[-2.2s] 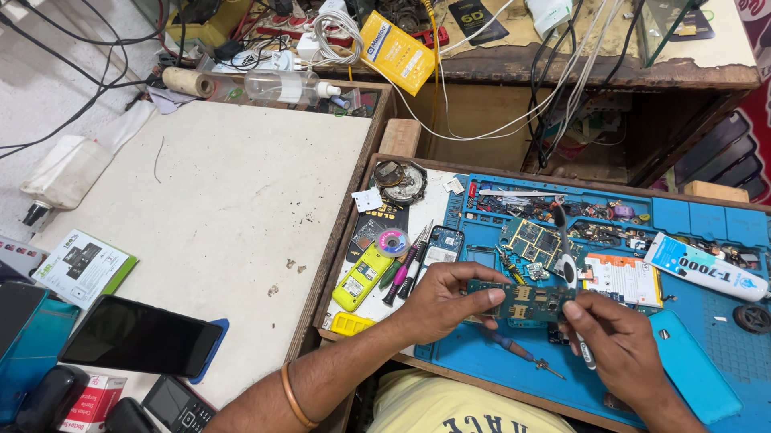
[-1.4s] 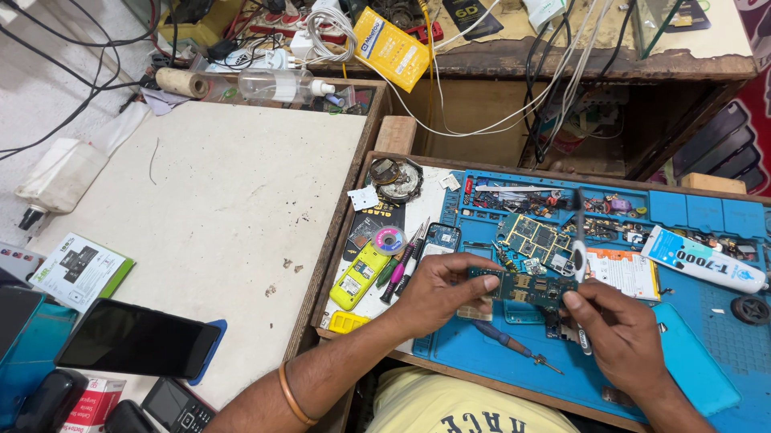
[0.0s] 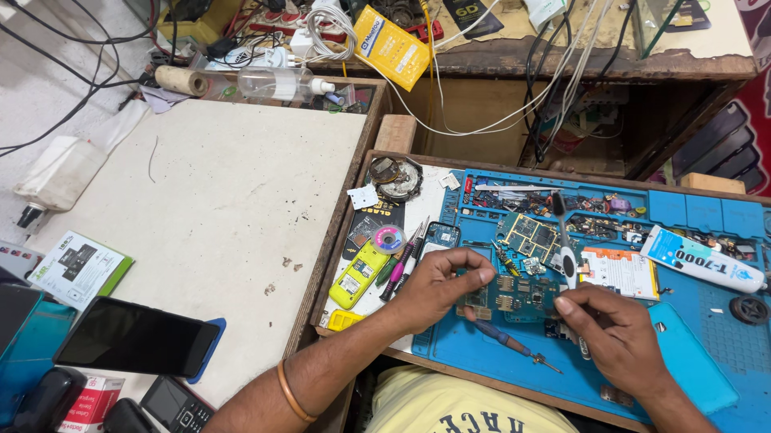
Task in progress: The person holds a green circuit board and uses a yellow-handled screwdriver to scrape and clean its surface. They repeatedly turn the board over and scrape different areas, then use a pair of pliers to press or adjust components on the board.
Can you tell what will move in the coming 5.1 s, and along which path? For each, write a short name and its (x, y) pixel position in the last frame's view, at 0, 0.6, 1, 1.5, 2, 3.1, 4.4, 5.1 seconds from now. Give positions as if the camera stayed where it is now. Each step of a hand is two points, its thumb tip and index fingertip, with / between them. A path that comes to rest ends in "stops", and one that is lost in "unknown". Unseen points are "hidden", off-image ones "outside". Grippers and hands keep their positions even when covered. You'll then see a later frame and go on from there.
black and white toothbrush: (569, 267) (586, 259) (580, 259) (591, 257) stops
left hand: (485, 276)/(494, 276) (488, 277)/(493, 274) (485, 273)/(492, 257) (479, 261)/(496, 246) (481, 266)/(498, 247) (478, 261)/(494, 244) stops
right hand: (562, 307)/(556, 306) (537, 336)/(549, 276) (537, 335)/(546, 278) (545, 329)/(559, 271) stops

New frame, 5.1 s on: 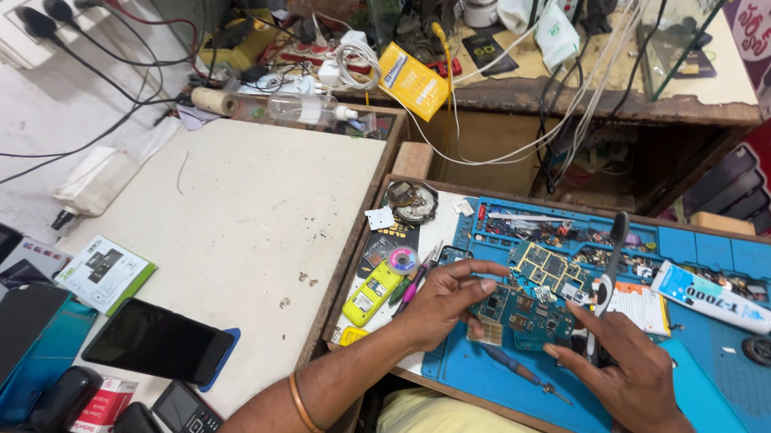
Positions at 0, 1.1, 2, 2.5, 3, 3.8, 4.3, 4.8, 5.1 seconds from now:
green circuit board: (523, 315) (524, 316) (525, 309) (522, 303) (509, 280) stops
left hand: (490, 285)/(505, 274) (493, 295)/(510, 284) (499, 331)/(512, 278) (498, 324)/(507, 270) (489, 304)/(489, 251) stops

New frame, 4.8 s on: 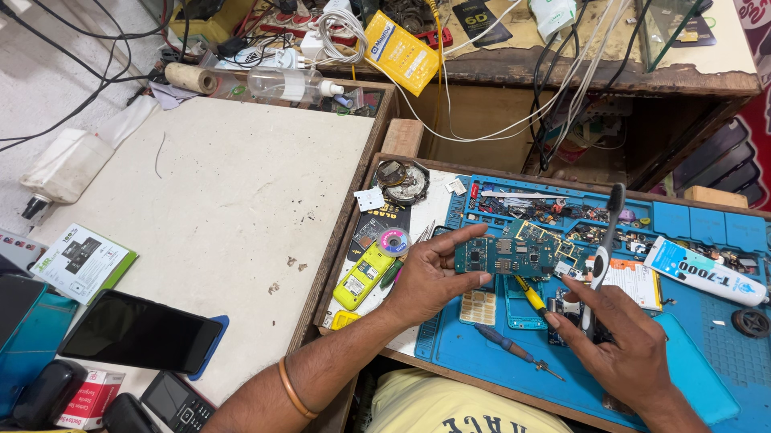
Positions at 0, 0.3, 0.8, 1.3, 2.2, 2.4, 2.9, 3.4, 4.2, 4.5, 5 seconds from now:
green circuit board: (505, 256) (505, 256) (505, 258) (505, 258) (519, 287) (519, 287) (526, 289) (529, 297) (535, 299) (541, 302) (522, 273)
black and white toothbrush: (600, 262) (601, 262) (600, 263) (600, 263) (604, 259) (606, 260) (614, 262) (613, 280) (605, 281) (611, 276) (599, 268)
left hand: (485, 281)/(484, 228) (485, 281)/(484, 228) (486, 283)/(485, 229) (486, 282)/(485, 229) (493, 309)/(507, 255) (493, 310)/(507, 257) (492, 303)/(501, 251) (484, 291)/(496, 287) (508, 327)/(513, 305) (508, 312)/(511, 300) (496, 276)/(501, 265)
right hand: (554, 323)/(566, 279) (554, 323)/(566, 279) (554, 323)/(567, 278) (554, 322)/(566, 278) (549, 329)/(572, 274) (548, 329)/(573, 274) (558, 319)/(580, 278) (578, 318)/(583, 305) (580, 322)/(589, 304) (576, 316)/(589, 297) (568, 315)/(578, 285)

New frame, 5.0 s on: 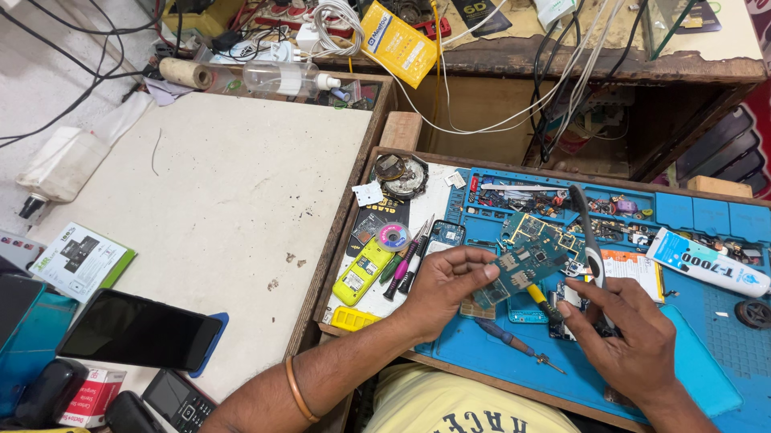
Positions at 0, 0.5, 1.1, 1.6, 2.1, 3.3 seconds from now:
green circuit board: (518, 269) (532, 287) (531, 295) (532, 299) (546, 319) (534, 288)
black and white toothbrush: (595, 263) (605, 253) (601, 261) (591, 256) (591, 249) (560, 280)
left hand: (492, 273)/(497, 262) (505, 294)/(507, 284) (506, 301)/(506, 292) (508, 304)/(502, 300) (522, 333)/(514, 328) (508, 298)/(512, 298)
right hand: (564, 310)/(574, 281) (572, 302)/(587, 273) (576, 301)/(581, 274) (584, 294)/(577, 286) (596, 291)/(585, 297) (555, 315)/(553, 304)

